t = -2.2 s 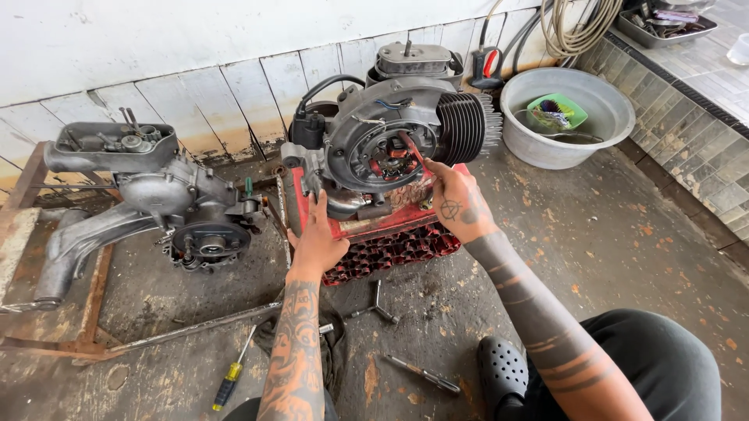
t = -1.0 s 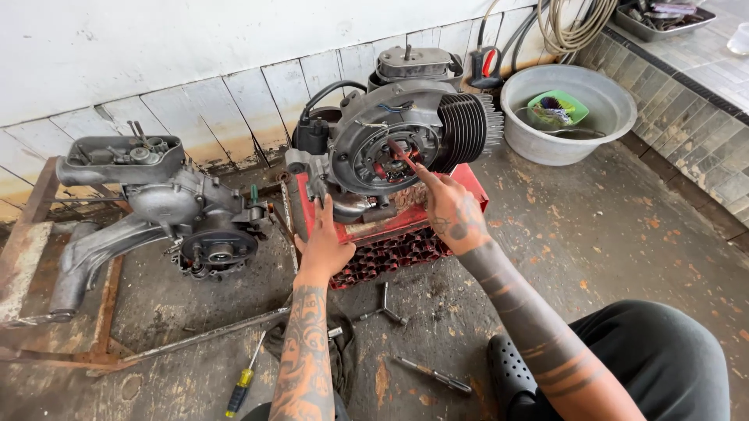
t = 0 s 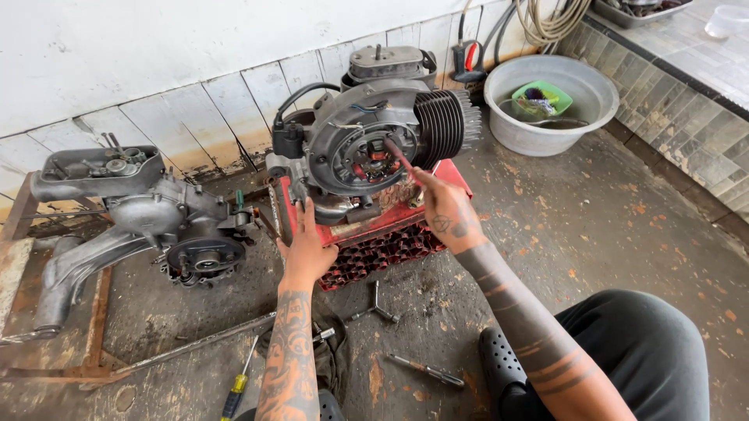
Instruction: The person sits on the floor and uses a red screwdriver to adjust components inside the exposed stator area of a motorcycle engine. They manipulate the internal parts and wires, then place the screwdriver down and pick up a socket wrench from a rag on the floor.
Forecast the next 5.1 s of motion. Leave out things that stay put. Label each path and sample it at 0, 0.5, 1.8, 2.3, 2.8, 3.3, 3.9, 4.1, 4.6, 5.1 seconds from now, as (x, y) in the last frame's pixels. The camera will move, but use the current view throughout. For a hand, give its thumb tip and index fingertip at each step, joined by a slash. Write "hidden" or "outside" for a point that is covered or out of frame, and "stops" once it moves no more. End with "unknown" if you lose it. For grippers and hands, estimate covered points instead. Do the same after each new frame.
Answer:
red-handled brush-like tool: (405, 163) (411, 176) (413, 184) (416, 180) (417, 169) (417, 167) (419, 170) (420, 171) (411, 169) (411, 175)
left hand: (331, 248)/(307, 200) (351, 217)/(337, 170) (372, 215)/(355, 166) (372, 216)/(355, 167) (371, 219)/(351, 167) (371, 219)/(352, 166) (370, 221)/(355, 167) stops
right hand: (427, 189)/(412, 169) (426, 202)/(417, 184) (427, 201)/(416, 190) (429, 199)/(418, 189) (429, 190)/(420, 175) (432, 189)/(422, 173) (429, 191)/(424, 176) (429, 192)/(424, 178) (422, 201)/(417, 177) (424, 207)/(417, 180)

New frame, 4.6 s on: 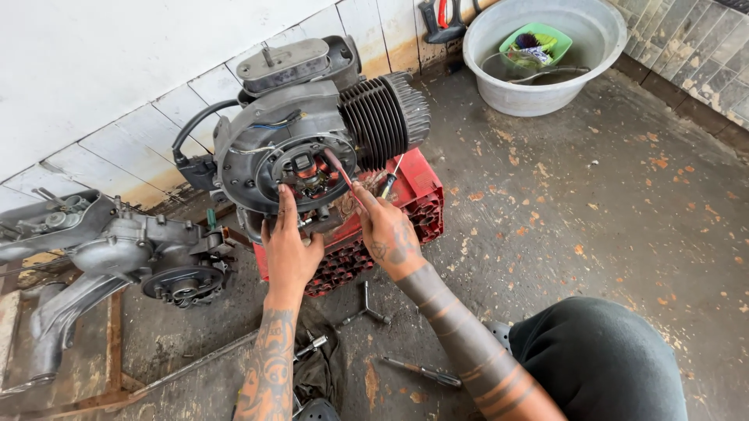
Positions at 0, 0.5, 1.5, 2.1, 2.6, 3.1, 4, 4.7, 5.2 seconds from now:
red-handled brush-like tool: (345, 177) (346, 183) (343, 183) (345, 185) (347, 184) (346, 212) (355, 192) (345, 202) (333, 216)
left hand: (313, 239)/(283, 185) (313, 240)/(282, 184) (311, 238)/(284, 185) (307, 239)/(282, 186) (312, 239)/(286, 187) (314, 239)/(286, 186) (308, 238)/(287, 187) (305, 233)/(285, 184) (301, 260)/(279, 207)
right hand: (364, 210)/(354, 184) (367, 217)/(355, 187) (359, 216)/(351, 192) (359, 219)/(353, 196) (359, 217)/(354, 193) (352, 239)/(349, 223) (357, 226)/(359, 202) (349, 222)/(344, 211) (345, 222)/(335, 215)

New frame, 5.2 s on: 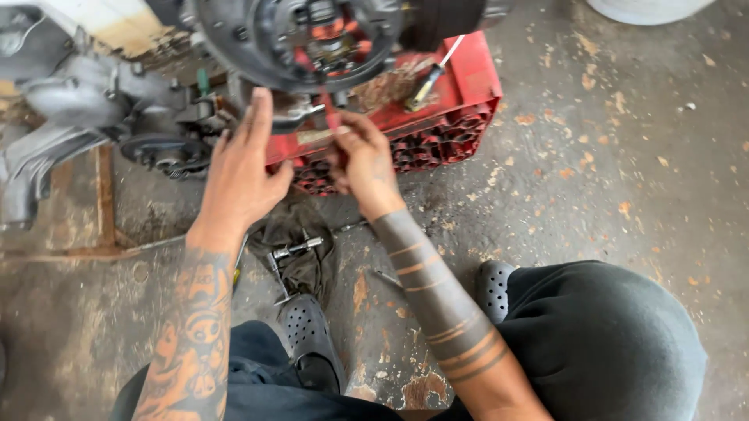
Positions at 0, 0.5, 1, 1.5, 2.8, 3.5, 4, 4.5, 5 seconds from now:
red-handled brush-like tool: (331, 118) (340, 134) (337, 155) (309, 125) (273, 112) (268, 114) (279, 115) (364, 115) (347, 63)
left hand: (286, 168)/(262, 93) (279, 180)/(267, 122) (249, 165)/(220, 131) (263, 151)/(233, 116) (262, 132)/(221, 94) (253, 132)/(215, 95) (249, 133)/(212, 94) (262, 131)/(216, 89) (281, 134)/(227, 89)
right hand: (345, 129)/(335, 117) (341, 160)/(350, 152) (350, 173)/(356, 170) (325, 145)/(324, 142) (292, 169)/(285, 113) (305, 167)/(283, 116) (320, 179)/(300, 127) (385, 173)/(376, 123) (350, 98)/(341, 63)

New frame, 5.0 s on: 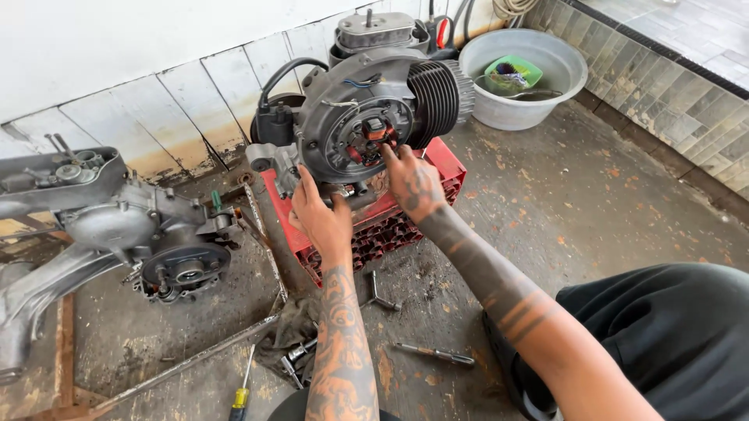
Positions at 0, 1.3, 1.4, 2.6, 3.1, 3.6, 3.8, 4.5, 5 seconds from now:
red-handled brush-like tool: (390, 145) (395, 172) (389, 168) (380, 168) (393, 169) (413, 180) (401, 171) (388, 161) (415, 165)
right hand: (393, 166)/(384, 146) (396, 169)/(391, 175) (396, 173)/(390, 180) (388, 180)/(386, 182) (396, 170)/(401, 168) (420, 187)/(414, 196) (409, 197)/(406, 183) (400, 175)/(403, 171) (427, 177)/(423, 194)

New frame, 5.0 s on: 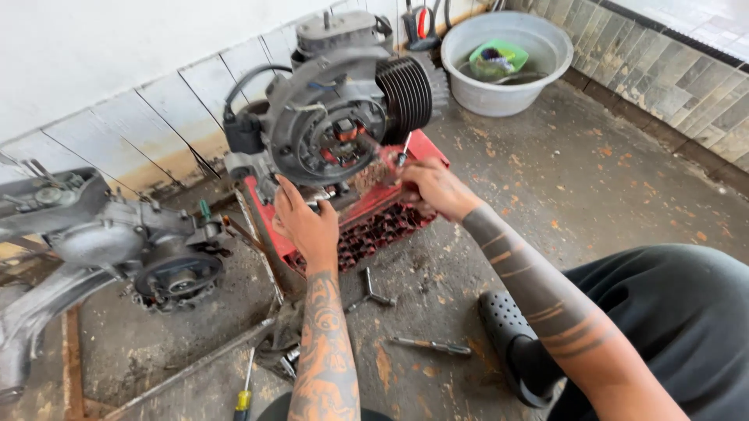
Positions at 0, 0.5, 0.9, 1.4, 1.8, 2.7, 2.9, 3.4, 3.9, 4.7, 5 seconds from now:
red-handled brush-like tool: (386, 161) (384, 140) (380, 145) (391, 160) (382, 124) (381, 115) (379, 123) (384, 117) (371, 114) (379, 105) (374, 109)
left hand: (320, 206)/(280, 176) (341, 182)/(322, 139) (347, 186)/(324, 141) (353, 188)/(330, 143) (353, 193)/(328, 151) (319, 232)/(297, 185) (314, 201)/(277, 154) (321, 202)/(278, 162) stops
right hand: (399, 172)/(397, 190) (398, 173)/(388, 139) (399, 180)/(387, 146) (415, 188)/(398, 159) (402, 142)/(391, 128) (399, 122)/(393, 115) (398, 127)/(390, 121) (405, 119)/(400, 114) (392, 118)/(386, 116) (390, 108)/(385, 103) (391, 110)/(383, 105)

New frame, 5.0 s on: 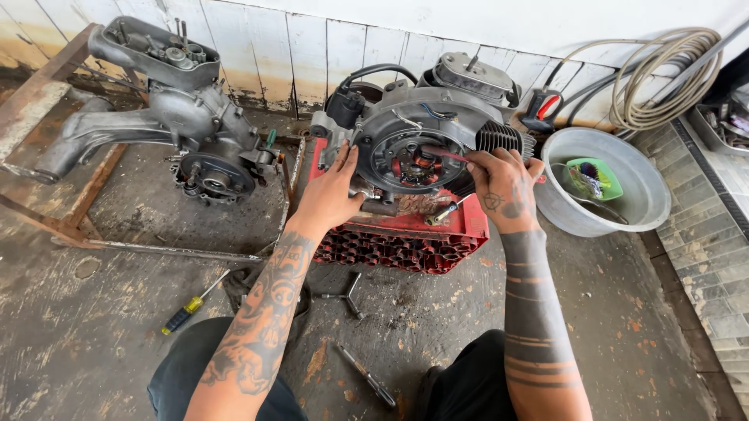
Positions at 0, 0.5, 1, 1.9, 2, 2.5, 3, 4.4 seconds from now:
red-handled brush-like tool: (456, 157) (454, 157) (450, 162) (446, 169) (448, 165) (459, 166) (446, 166) (455, 178)
left hand: (359, 197)/(355, 148) (357, 197)/(354, 149) (355, 199)/(351, 150) (401, 206)/(412, 159) (401, 206)/(413, 159) (400, 204)/(417, 156) (398, 206)/(418, 158) (394, 208)/(414, 160)
right hand: (469, 167)/(466, 159) (473, 168)/(469, 160) (464, 172)/(461, 167) (463, 199)/(452, 175) (462, 196)/(452, 169) (465, 205)/(461, 172) (445, 210)/(451, 176) (455, 205)/(458, 186)

